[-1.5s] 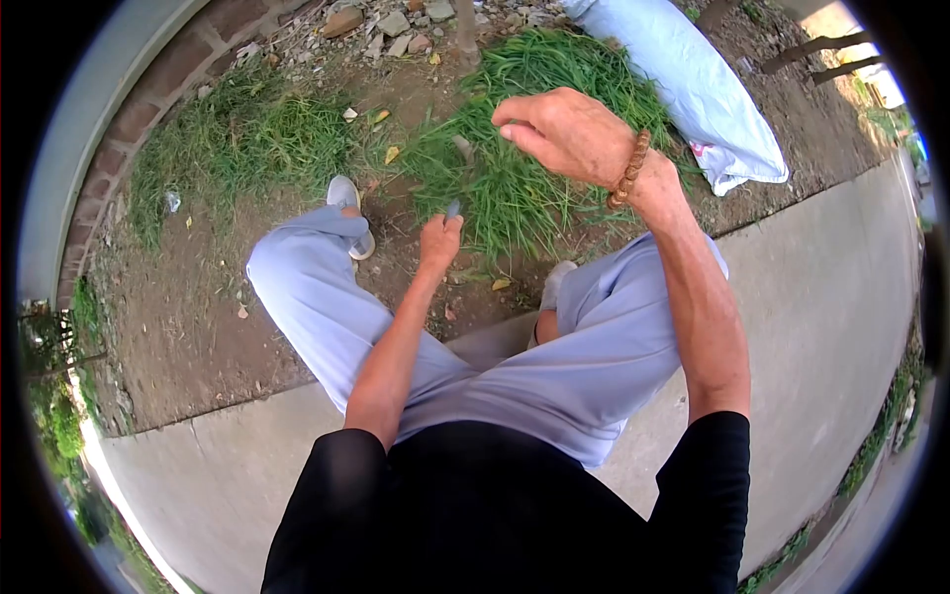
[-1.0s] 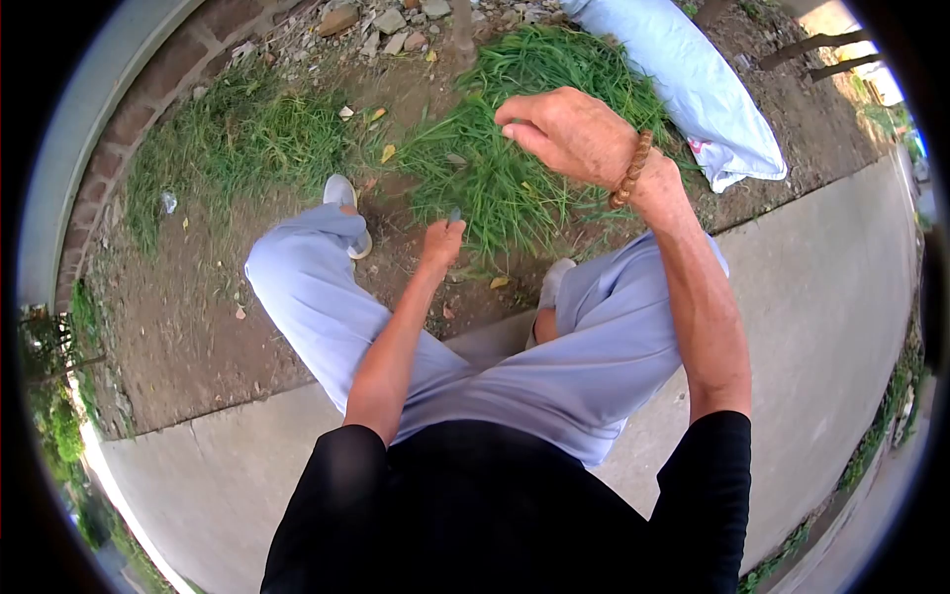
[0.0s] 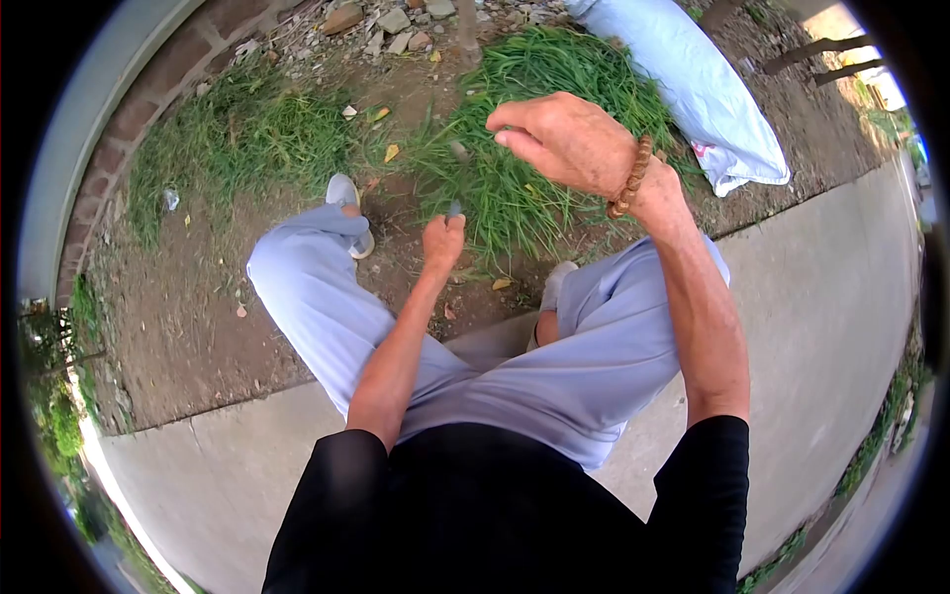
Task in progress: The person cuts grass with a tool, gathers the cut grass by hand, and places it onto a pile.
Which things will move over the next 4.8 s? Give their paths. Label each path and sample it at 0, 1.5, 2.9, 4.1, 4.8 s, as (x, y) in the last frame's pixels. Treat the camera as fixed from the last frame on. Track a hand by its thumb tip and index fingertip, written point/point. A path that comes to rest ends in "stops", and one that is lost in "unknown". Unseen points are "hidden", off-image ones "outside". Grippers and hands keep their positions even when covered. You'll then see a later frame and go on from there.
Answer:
small sickle with a gray-blue handle: (457, 193) (467, 204) (446, 204) (436, 179) (436, 189)
left hand: (462, 215)/(454, 224) (467, 224)/(460, 234) (443, 225)/(437, 237) (439, 205)/(439, 221) (430, 210)/(425, 224)

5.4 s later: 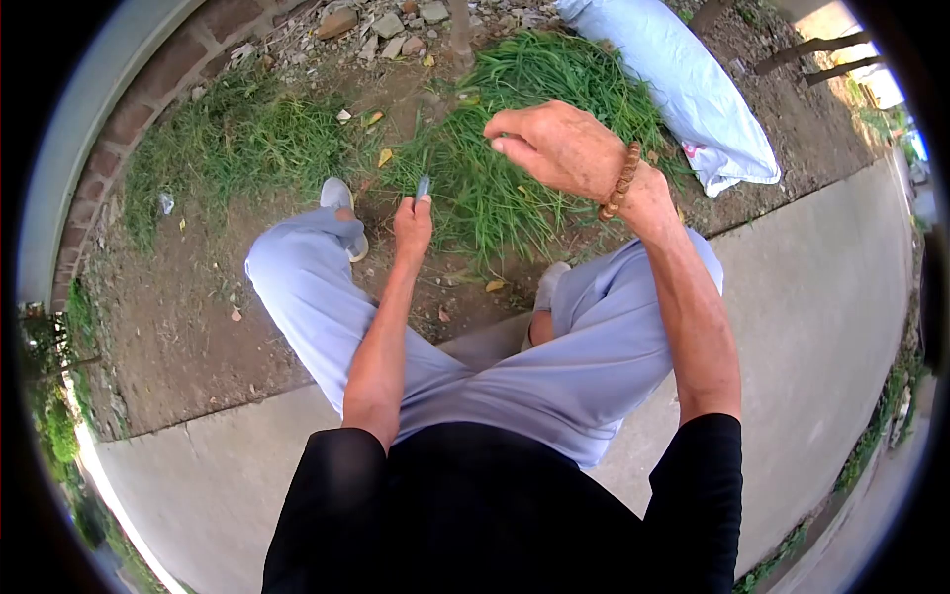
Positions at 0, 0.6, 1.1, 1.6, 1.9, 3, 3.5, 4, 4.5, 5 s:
small sickle with a gray-blue handle: (429, 169) (428, 179) (421, 202) (436, 207) (410, 174) (433, 206) (452, 191) (413, 168) (434, 198) (451, 208)
left hand: (424, 192)/(423, 206) (426, 198)/(424, 214) (419, 209)/(421, 226) (427, 222)/(426, 235) (409, 194)/(412, 210) (426, 221)/(425, 237) (444, 211)/(439, 227) (411, 193)/(416, 206) (424, 213)/(426, 229) (444, 228)/(440, 243)
right hand: (505, 140)/(507, 134) (514, 137)/(517, 133) (523, 133)/(522, 126) (542, 109)/(536, 95) (544, 109)/(540, 99) (539, 116)/(534, 106) (528, 122)/(528, 117) stops

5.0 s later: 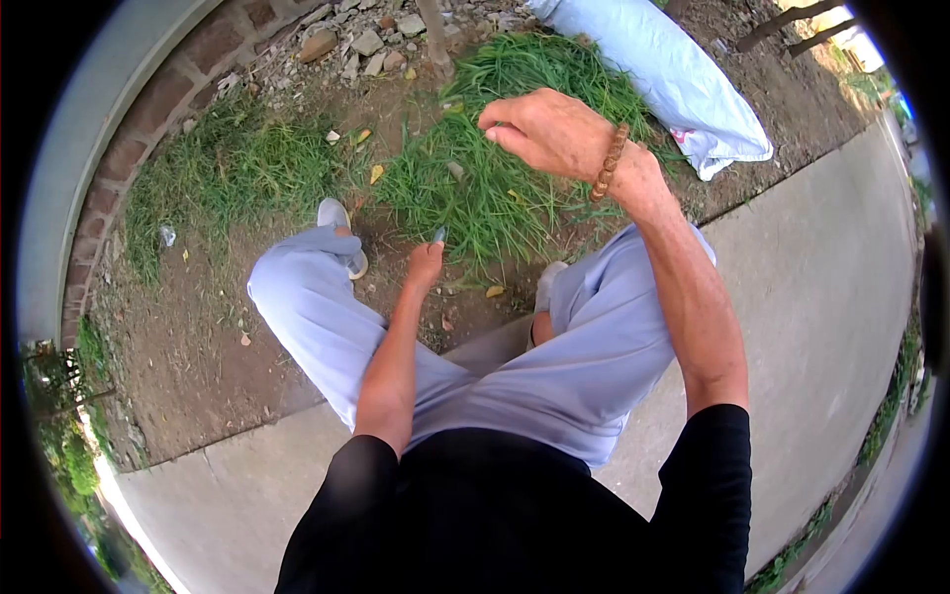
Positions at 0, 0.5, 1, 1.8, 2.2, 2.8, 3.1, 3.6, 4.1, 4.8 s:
small sickle with a gray-blue handle: (444, 218) (428, 194) (412, 189) (429, 177) (436, 208) (453, 210) (428, 186) (487, 211) (484, 216) (463, 195)
left hand: (438, 238)/(436, 253) (426, 216)/(429, 230) (413, 212)/(410, 226) (429, 199)/(428, 214) (431, 222)/(425, 236) (449, 226)/(442, 239) (430, 206)/(429, 221) (499, 231)/(487, 239) (492, 238)/(482, 244) (462, 217)/(458, 228)

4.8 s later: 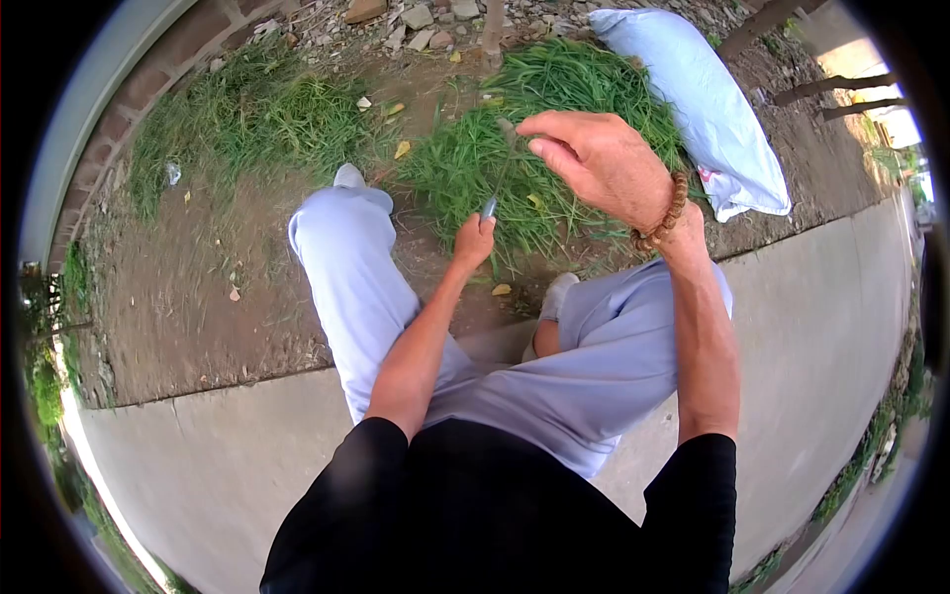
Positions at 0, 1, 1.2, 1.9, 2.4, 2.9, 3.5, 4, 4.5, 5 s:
small sickle with a gray-blue handle: (494, 190) (469, 192) (468, 174) (482, 183) (452, 188) (488, 209) (488, 189) (479, 179) (467, 206) (505, 212)
left hand: (490, 212)/(482, 221) (464, 210)/(454, 220) (466, 199)/(459, 210) (471, 205)/(461, 215) (445, 203)/(432, 210) (477, 221)/(465, 229) (481, 201)/(470, 211) (471, 199)/(460, 207) (464, 205)/(454, 217) (485, 223)/(482, 227)
right hand: (544, 143)/(535, 127) (551, 148)/(550, 140) (551, 147)/(550, 139) (562, 150)/(557, 142) (558, 150)/(556, 144) (561, 152)/(557, 142) (567, 142)/(560, 132) (565, 139)/(563, 132) (514, 159)/(512, 154) (486, 210)/(474, 230)

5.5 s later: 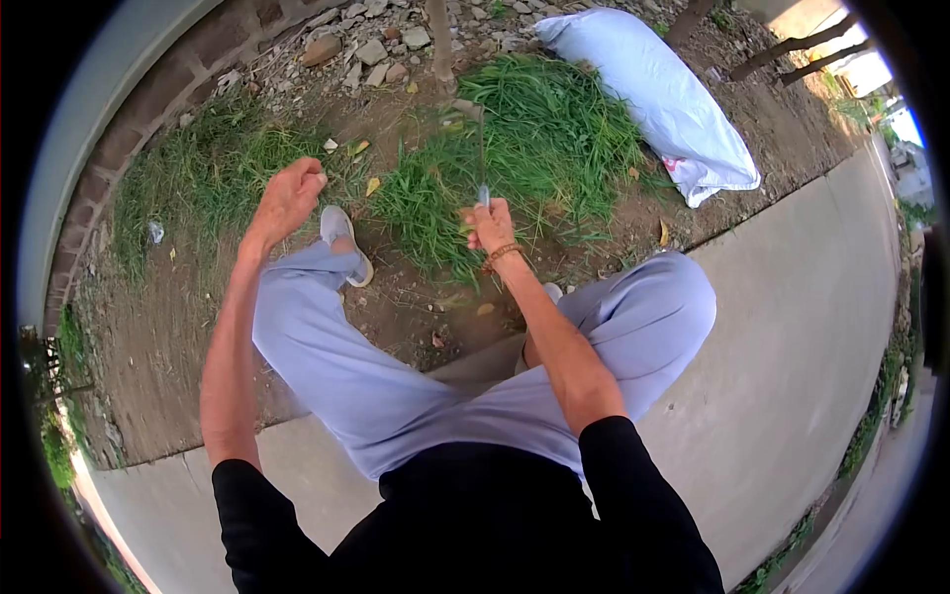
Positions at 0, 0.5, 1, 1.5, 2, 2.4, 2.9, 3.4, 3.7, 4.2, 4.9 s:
small sickle with a gray-blue handle: (482, 174) (449, 216) (477, 223) (488, 195) (467, 193) (469, 220) (477, 231) (481, 179) (484, 228) (454, 204) (458, 197)
left hand: (320, 175)/(319, 173) (324, 191)/(320, 191) (322, 193)/(317, 192) (324, 190)/(319, 190) (327, 190)/(321, 190) stops
right hand: (479, 200)/(483, 203) (463, 233)/(463, 237) (480, 236)/(479, 243) (490, 215)/(487, 221) (481, 213)/(472, 218) (476, 229)/(473, 238) (484, 240)/(481, 249) (491, 202)/(487, 208) (496, 238)/(496, 246) (468, 224)/(464, 232) (467, 220)/(466, 230)

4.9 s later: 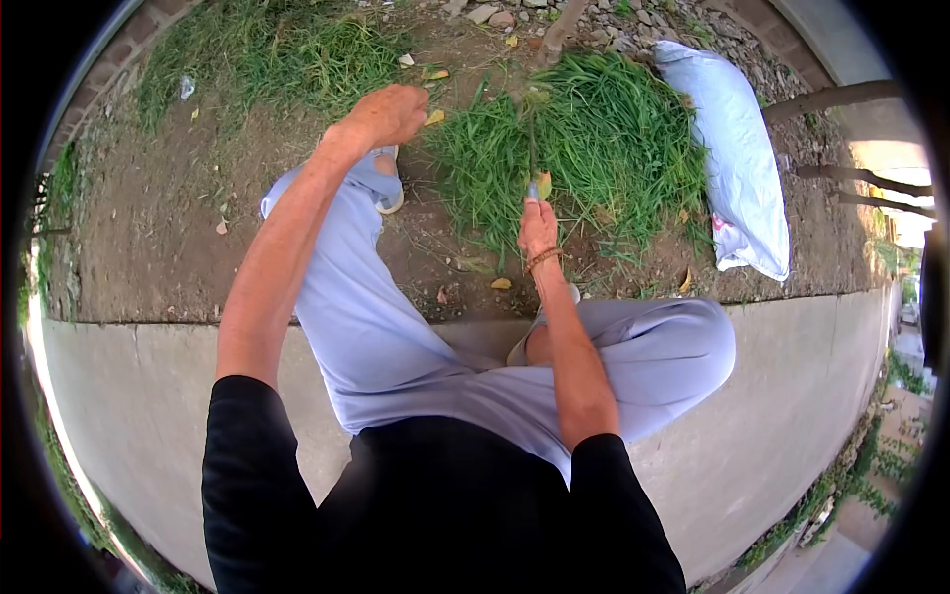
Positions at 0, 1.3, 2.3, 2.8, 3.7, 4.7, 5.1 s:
small sickle with a gray-blue handle: (533, 169) (542, 156) (507, 198) (521, 152) (499, 200) (525, 201) (517, 142)
right hand: (533, 195)/(526, 204) (544, 184)/(532, 194) (515, 212)/(508, 220) (522, 178)/(514, 178) (511, 213)/(507, 219) (536, 215)/(533, 220) (517, 172)/(509, 178)

